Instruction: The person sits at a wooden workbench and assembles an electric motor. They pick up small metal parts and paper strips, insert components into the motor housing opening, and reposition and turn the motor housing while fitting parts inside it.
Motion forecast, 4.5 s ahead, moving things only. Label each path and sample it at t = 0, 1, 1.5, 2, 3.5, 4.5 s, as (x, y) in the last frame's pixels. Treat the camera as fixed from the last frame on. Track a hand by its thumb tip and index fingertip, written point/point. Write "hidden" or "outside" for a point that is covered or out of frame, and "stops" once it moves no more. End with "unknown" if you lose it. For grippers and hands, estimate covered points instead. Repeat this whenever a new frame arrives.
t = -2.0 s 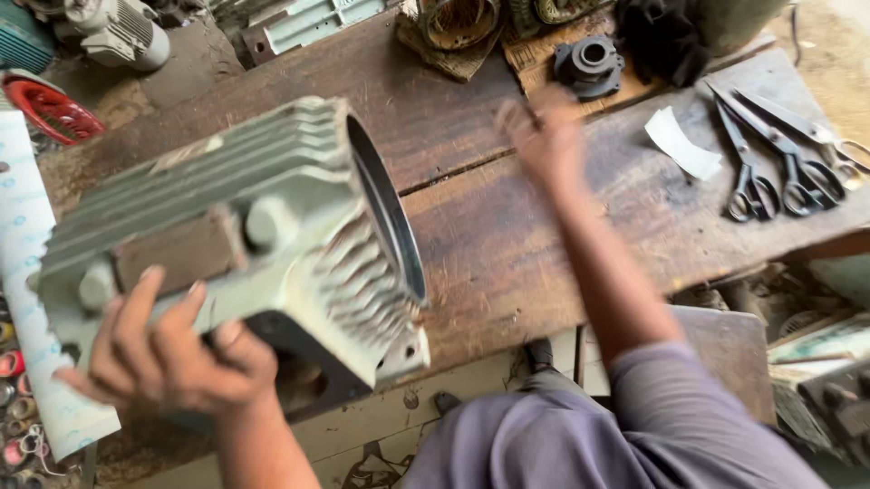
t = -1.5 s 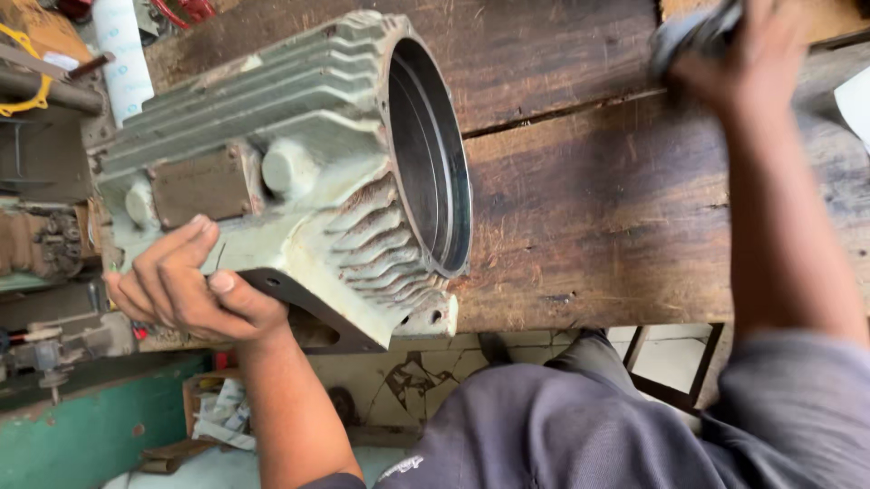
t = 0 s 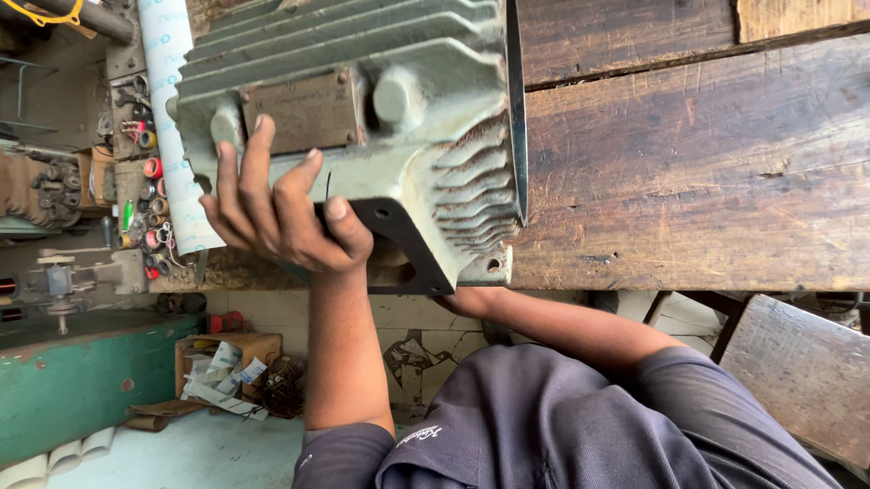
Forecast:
grey-green finned motor housing: (353, 136) (386, 103) stops
left hand: (328, 197)/(319, 158) (336, 216)/(277, 183) (335, 310)/(297, 301) (399, 324)/(391, 311) (240, 244)/(248, 240) (449, 130)/(457, 143)
right hand: (437, 300)/(432, 289) (581, 194)/(582, 180) (455, 115)/(458, 99) (438, 107)/(444, 97) (250, 313)/(232, 293) (304, 202)/(309, 188)

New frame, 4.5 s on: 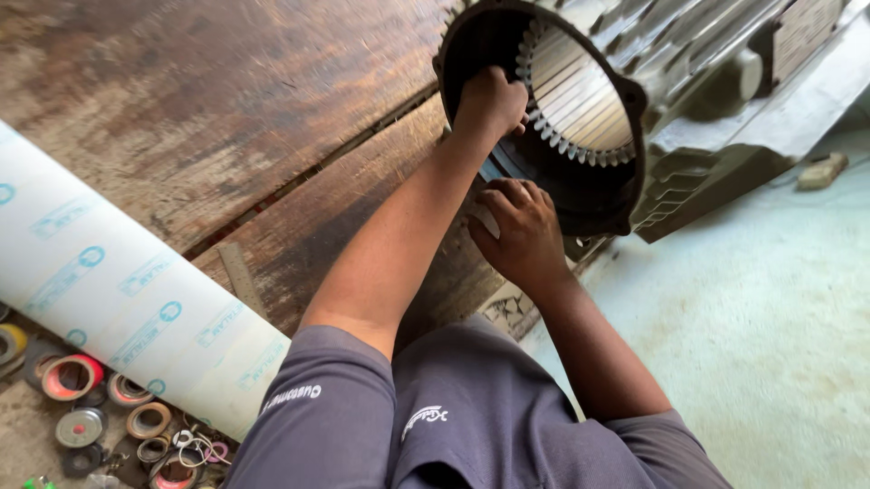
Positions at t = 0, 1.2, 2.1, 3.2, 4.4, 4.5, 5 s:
left hand: (520, 85)/(518, 97) (522, 65)/(537, 95) (504, 100)/(518, 80) (843, 274)/(851, 242) (753, 64)/(738, 53) (754, 63)/(739, 53) (760, 83)/(744, 74)
right hand: (472, 223)/(480, 200) (480, 219)/(487, 196) (470, 224)/(480, 211) (775, 262)/(792, 249) (542, 65)/(539, 50) (529, 70)/(524, 56) (507, 78)/(502, 56)

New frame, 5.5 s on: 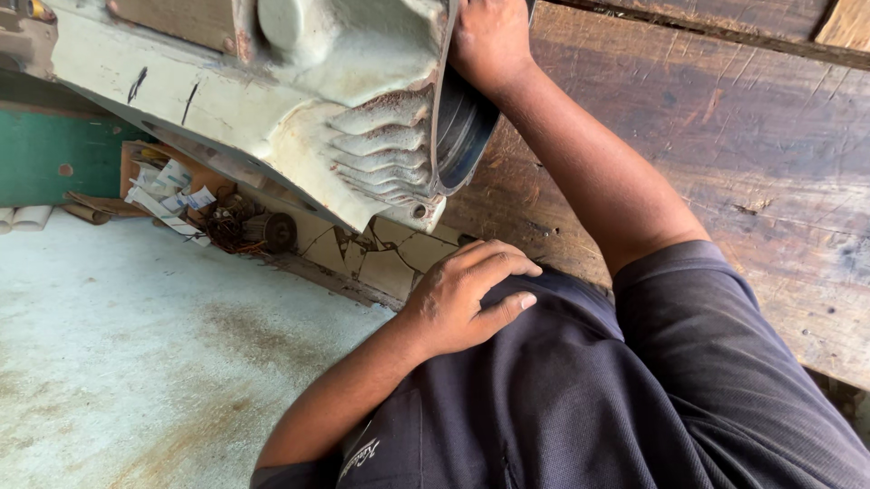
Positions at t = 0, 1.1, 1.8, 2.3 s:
left hand: (529, 299)/(533, 271) (543, 297)/(546, 266) (549, 292)/(555, 262) (570, 289)/(574, 260)
right hand: (439, 24)/outside (435, 20)/(451, 2) (427, 11)/(440, 13) outside/(432, 13)

